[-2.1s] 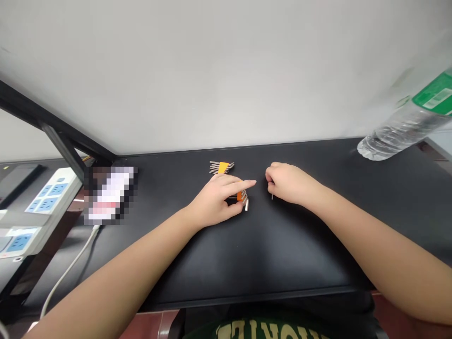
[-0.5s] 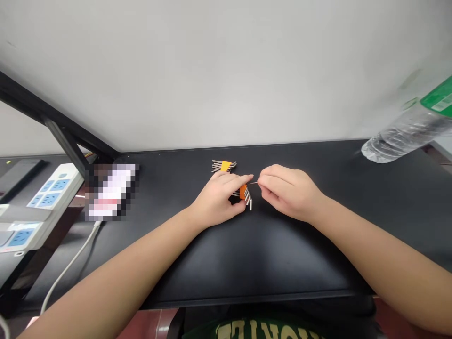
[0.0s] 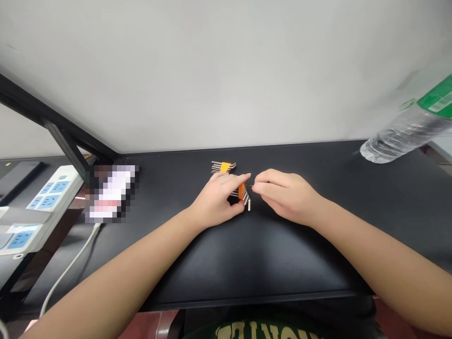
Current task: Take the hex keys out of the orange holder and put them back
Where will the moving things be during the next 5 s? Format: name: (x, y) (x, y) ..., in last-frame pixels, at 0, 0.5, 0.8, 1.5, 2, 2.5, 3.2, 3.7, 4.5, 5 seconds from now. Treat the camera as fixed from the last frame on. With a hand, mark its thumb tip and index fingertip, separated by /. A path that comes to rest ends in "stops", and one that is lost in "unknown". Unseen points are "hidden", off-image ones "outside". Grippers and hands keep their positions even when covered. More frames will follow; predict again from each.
orange holder with hex key set: (242, 192) (243, 194) (248, 198) (246, 196) (246, 193) (245, 197) (264, 176) (279, 160) stops
orange hex key holder: (225, 167) (225, 167) (225, 167) (225, 167) (225, 167) (223, 170) (231, 181) (240, 193) (239, 191) (235, 189)
left hand: (240, 199)/(252, 177) (242, 201)/(253, 178) (245, 205)/(257, 184) (244, 204)/(255, 171) (245, 203)/(252, 169) (224, 184)/(234, 162) (232, 190)/(237, 175) (244, 205)/(243, 181) (242, 202)/(239, 184) (236, 199)/(239, 181)
right hand: (263, 190)/(256, 198) (262, 189)/(257, 194) (252, 195)/(251, 195) (254, 185)/(252, 187) (247, 200)/(238, 186) (245, 205)/(235, 190) (267, 175)/(260, 169) (256, 191)/(244, 191) (256, 187)/(254, 182) (262, 183)/(259, 184)

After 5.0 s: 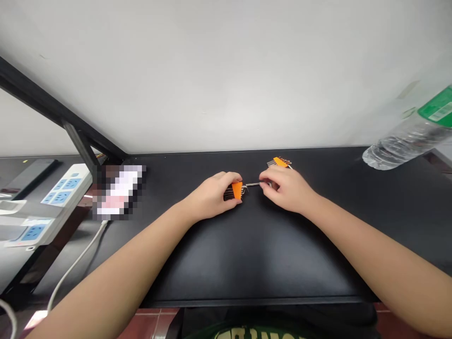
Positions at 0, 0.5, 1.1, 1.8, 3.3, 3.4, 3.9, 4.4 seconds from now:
orange hex key holder: (237, 190) (241, 194) (234, 189) (239, 193) (239, 196) stops
left hand: (238, 200)/(241, 183) (241, 204)/(242, 189) (235, 198)/(235, 181) (240, 204)/(243, 184) (241, 207)/(246, 183) (242, 208)/(248, 184) (244, 210)/(250, 188) (243, 209)/(249, 188)
right hand: (264, 185)/(261, 186) (264, 196)/(259, 194) (270, 182)/(270, 183) (266, 186)/(260, 183) (263, 189)/(255, 186) (257, 197)/(250, 196) (255, 202)/(252, 204) (254, 203)/(250, 204)

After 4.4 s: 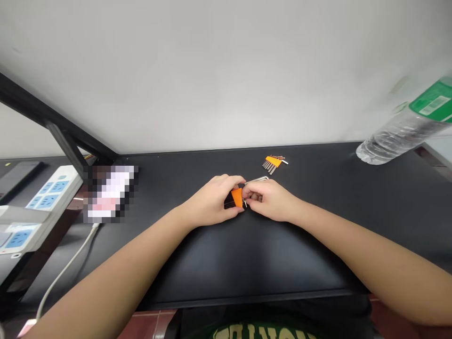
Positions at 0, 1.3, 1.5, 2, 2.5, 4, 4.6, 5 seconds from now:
right hand: (251, 201)/(246, 202) (265, 181)/(260, 180) (268, 180)/(261, 180) (250, 200)/(246, 202) (256, 202)/(253, 203) (251, 200)/(245, 201) (256, 201)/(248, 203) (253, 201)/(251, 205)

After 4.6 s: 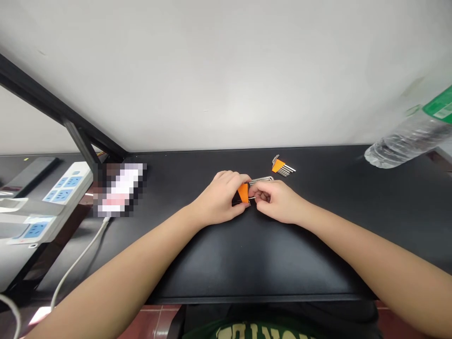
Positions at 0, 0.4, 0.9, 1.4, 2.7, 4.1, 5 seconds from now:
orange hex key holder: (244, 193) (244, 193) (238, 190) (240, 189) (237, 190) (239, 189) (239, 184)
tiny silver hex key: (249, 199) (247, 200) (256, 195) hidden hidden (257, 189) (257, 189)
left hand: (244, 202)/(250, 186) (246, 203)/(251, 186) (241, 198)/(244, 181) (242, 200)/(246, 180) (241, 198)/(244, 178) (242, 199)/(245, 178) (242, 195)/(243, 172)
right hand: (261, 202)/(253, 202) (258, 201)/(256, 205) (267, 192)/(276, 198) (264, 188)/(254, 181) (264, 191)/(260, 188) (281, 184)/(283, 183) (273, 175)/(267, 182)

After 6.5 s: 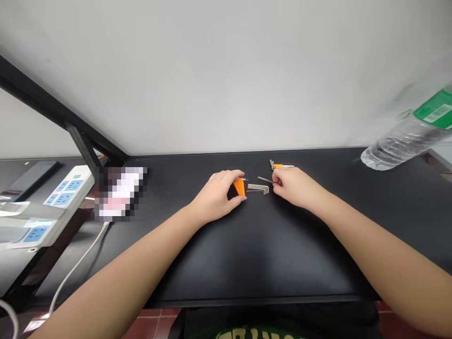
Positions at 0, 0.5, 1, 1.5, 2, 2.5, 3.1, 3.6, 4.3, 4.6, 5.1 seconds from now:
long silver hex key: (266, 180) (253, 183) (251, 184) (252, 187) hidden hidden hidden hidden hidden hidden hidden
left hand: (243, 197)/(244, 176) (243, 198)/(245, 177) (247, 200)/(250, 181) (248, 203)/(251, 184) (244, 197)/(246, 178) (244, 198)/(247, 178) (243, 197)/(245, 177) (244, 197)/(245, 178) (243, 194)/(248, 182) (244, 194)/(247, 183) (242, 192)/(244, 175)
right hand: (278, 186)/(279, 188) (269, 185)/(263, 189) (265, 197)/(259, 201) (257, 188)/(258, 192) (271, 184)/(270, 187) (270, 187)/(269, 189) (264, 188)/(260, 191) (268, 186)/(261, 190) (268, 184)/(266, 186) (268, 186)/(266, 188) (270, 188)/(269, 190)

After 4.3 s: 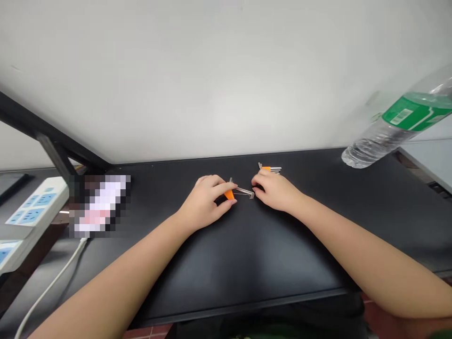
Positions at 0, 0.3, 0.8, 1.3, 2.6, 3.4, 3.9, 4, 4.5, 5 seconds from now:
left hand: (232, 199)/(236, 187) (232, 198)/(235, 188) (230, 197)/(232, 180) (231, 199)/(233, 181) (232, 203)/(235, 184) (233, 203)/(234, 179) stops
right hand: (256, 188)/(255, 189) (256, 189)/(255, 191) (258, 191)/(258, 193) (256, 194)/(257, 197) (253, 193)/(252, 194) (261, 193)/(258, 197) (256, 193)/(256, 197) (251, 193)/(251, 199) (251, 193)/(246, 198) (252, 193)/(246, 196)

